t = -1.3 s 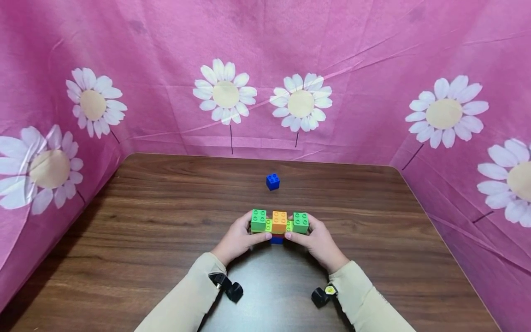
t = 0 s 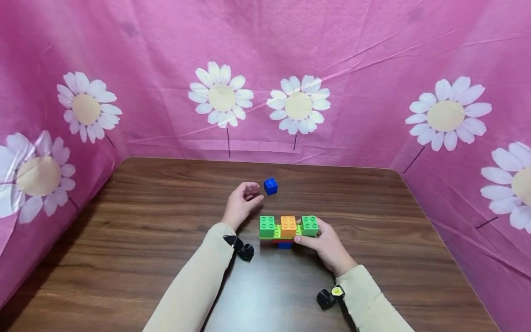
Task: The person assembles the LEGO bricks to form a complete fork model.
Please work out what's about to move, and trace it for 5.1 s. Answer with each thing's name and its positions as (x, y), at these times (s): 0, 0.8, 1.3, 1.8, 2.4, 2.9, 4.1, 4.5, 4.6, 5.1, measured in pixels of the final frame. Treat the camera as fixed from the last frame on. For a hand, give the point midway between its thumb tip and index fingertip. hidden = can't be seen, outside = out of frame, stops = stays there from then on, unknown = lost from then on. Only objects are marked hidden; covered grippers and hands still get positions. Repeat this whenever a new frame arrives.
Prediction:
multicolored LEGO fork assembly: (287, 231) (287, 231) (286, 230) (289, 223) (289, 218) (288, 219) (284, 223) stops
blue square LEGO brick: (270, 186) (271, 186) (266, 193) (263, 201) (269, 226) (277, 238) (280, 246) stops
left hand: (265, 192) (274, 186) (268, 192) (264, 203) (270, 221) (279, 236) (282, 239) stops
right hand: (300, 233) (300, 233) (300, 231) (303, 223) (305, 219) (304, 220) (298, 223) stops

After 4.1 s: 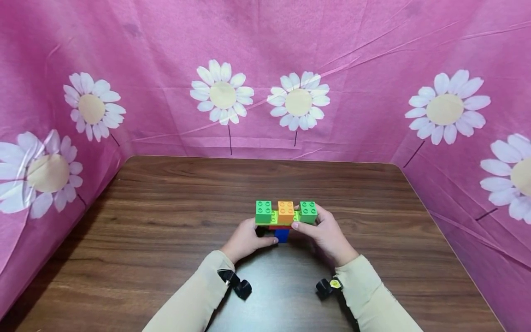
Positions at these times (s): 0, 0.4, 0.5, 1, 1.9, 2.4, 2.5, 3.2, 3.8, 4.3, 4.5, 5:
multicolored LEGO fork assembly: (285, 218) (283, 219) (283, 219) (283, 218) (281, 217) (281, 218) (281, 218) (282, 216) (279, 221) (276, 220) (276, 223) (276, 227)
blue square LEGO brick: (281, 239) (282, 239) (282, 240) (282, 239) (280, 239) (279, 239) (278, 239) (278, 242) (272, 261) (275, 261) (274, 264) (278, 265)
left hand: (284, 233) (284, 231) (284, 231) (284, 233) (281, 229) (272, 216) (270, 215) (264, 213) (264, 213) (261, 217) (261, 219) (261, 226)

